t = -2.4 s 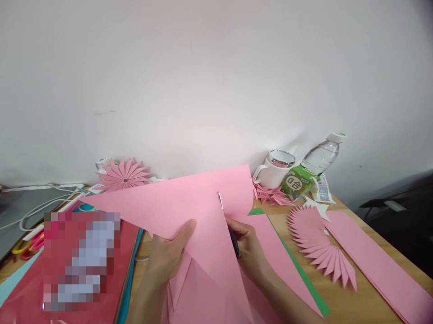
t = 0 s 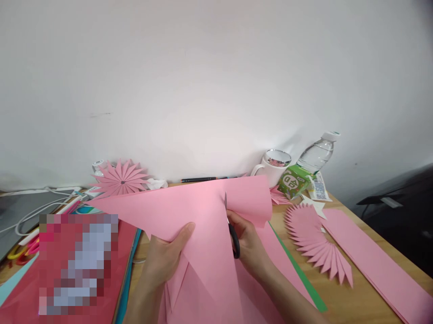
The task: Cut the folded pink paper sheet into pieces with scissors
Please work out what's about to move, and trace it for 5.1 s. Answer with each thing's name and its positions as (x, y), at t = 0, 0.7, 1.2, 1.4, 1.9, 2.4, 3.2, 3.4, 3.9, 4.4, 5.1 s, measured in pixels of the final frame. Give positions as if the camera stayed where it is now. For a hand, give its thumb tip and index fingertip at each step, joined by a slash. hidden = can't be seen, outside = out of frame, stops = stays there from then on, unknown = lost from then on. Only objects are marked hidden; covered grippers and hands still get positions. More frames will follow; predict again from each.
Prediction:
black-handled scissors: (231, 227) (231, 226) (231, 225) (231, 225) (230, 224) (230, 223) (232, 225) (237, 222) (238, 221) stops
folded pink paper sheet: (192, 218) (192, 217) (192, 218) (192, 218) (192, 218) (192, 218) (194, 218) (201, 223) (202, 223) (203, 223) (204, 227)
left hand: (190, 223)/(182, 205) (192, 224)/(185, 209) (191, 223)/(184, 205) (191, 223)/(187, 207) (191, 222)/(184, 204) (192, 223)/(185, 205) (193, 223)/(190, 209) (197, 226)/(194, 212) (199, 228)/(197, 216) (198, 227)/(195, 210) (196, 225)/(199, 209)
right hand: (214, 237)/(209, 215) (212, 235)/(211, 218) (211, 235)/(211, 218) (211, 238)/(212, 219) (211, 238)/(212, 220) (212, 236)/(211, 222) (212, 237)/(213, 218) (218, 233)/(218, 213) (220, 228)/(219, 209) stops

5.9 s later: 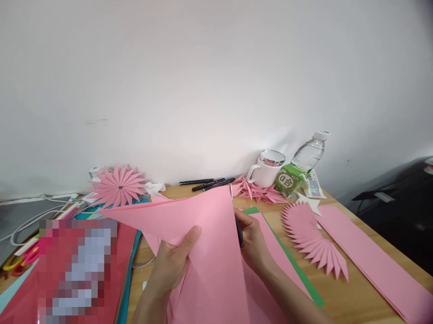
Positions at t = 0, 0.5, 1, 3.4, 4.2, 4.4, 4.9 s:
black-handled scissors: (236, 218) (235, 215) (242, 218) (346, 264) (231, 212) (225, 216) (228, 212)
folded pink paper sheet: (202, 229) (181, 223) (152, 229) (176, 249) (162, 237) (145, 238) (93, 210)
pink paper strip: hidden (230, 204) (230, 204) (381, 254) (377, 258) stops
left hand: (197, 227)/(195, 209) (188, 219)/(180, 203) (166, 211)/(161, 208) (180, 214)/(180, 212) (166, 214)/(169, 214) (160, 216)/(161, 215) (141, 202)/(142, 207)
right hand: (220, 230)/(215, 217) (224, 217)/(223, 214) (230, 213)/(234, 205) (321, 259)/(318, 249) (227, 218)/(229, 212) (223, 213)/(226, 210) (229, 221)/(226, 215)

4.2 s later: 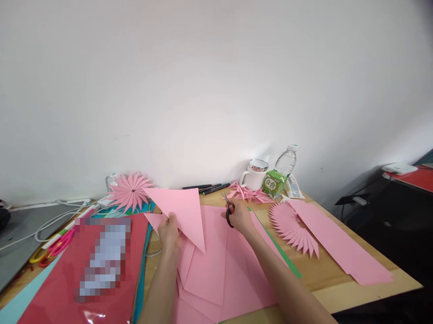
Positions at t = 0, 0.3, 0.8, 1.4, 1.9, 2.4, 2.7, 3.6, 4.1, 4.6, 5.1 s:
black-handled scissors: (228, 210) (223, 215) (226, 210) (277, 187) (271, 177) (245, 194) (240, 201) (238, 207) (228, 216) (215, 229) (211, 234)
folded pink paper sheet: (183, 210) (175, 207) (149, 186) (156, 191) stops
folded pink paper sheet: (208, 265) (208, 265) (208, 265) (248, 231) (224, 209) (202, 188) (182, 187) (185, 185) (197, 195) (174, 182) (187, 189)
left hand: (174, 212)/(176, 212) (169, 212)/(170, 211) (154, 200)/(155, 204) (176, 198)/(172, 201) (201, 204)/(200, 196) (199, 201)/(191, 190) (186, 199)/(180, 192) (201, 203)/(194, 197) (207, 208)/(203, 202) (196, 205)/(189, 199) (190, 200)/(180, 195)
right hand: (225, 215)/(226, 209) (221, 212)/(224, 209) (226, 217)/(224, 212) (262, 196)/(269, 190) (256, 180)/(264, 177) (232, 198)/(237, 193) (226, 202)/(231, 200) (223, 206)/(231, 204) (210, 219)/(222, 215) (206, 245)/(205, 228) (208, 253)/(199, 234)

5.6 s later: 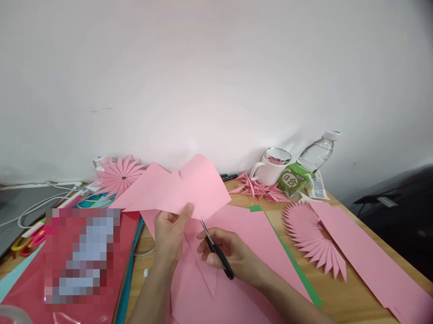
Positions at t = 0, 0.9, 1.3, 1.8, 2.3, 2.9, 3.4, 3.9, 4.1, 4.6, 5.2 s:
left hand: (194, 205)/(191, 205) (198, 209)/(193, 208) (199, 208)/(195, 211) (198, 209)/(194, 211) (199, 208)/(195, 211) (197, 208)/(194, 209) (197, 207)/(193, 211) (196, 208)/(193, 210) (196, 208)/(192, 210) (199, 210)/(196, 213) (202, 212)/(199, 213)
right hand: (205, 262)/(199, 243) (211, 252)/(203, 237) (210, 254)/(203, 240) (210, 253)/(203, 239) (208, 255)/(203, 241) (206, 256)/(202, 244) (206, 251)/(201, 243) (205, 251)/(202, 244) (205, 250)/(202, 246) (204, 259)/(202, 237) (207, 262)/(202, 237)

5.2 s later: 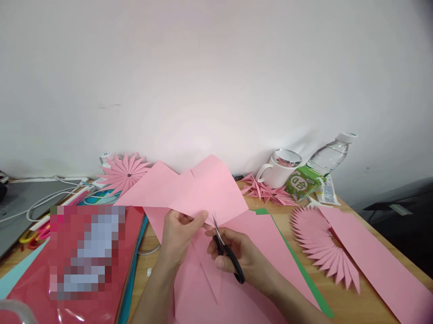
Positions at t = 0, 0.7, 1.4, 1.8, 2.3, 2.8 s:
right hand: (214, 265)/(207, 239) (212, 258)/(211, 240) (209, 258)/(211, 246) (210, 254)/(210, 247) (211, 251)/(212, 248) (209, 249)/(212, 248)

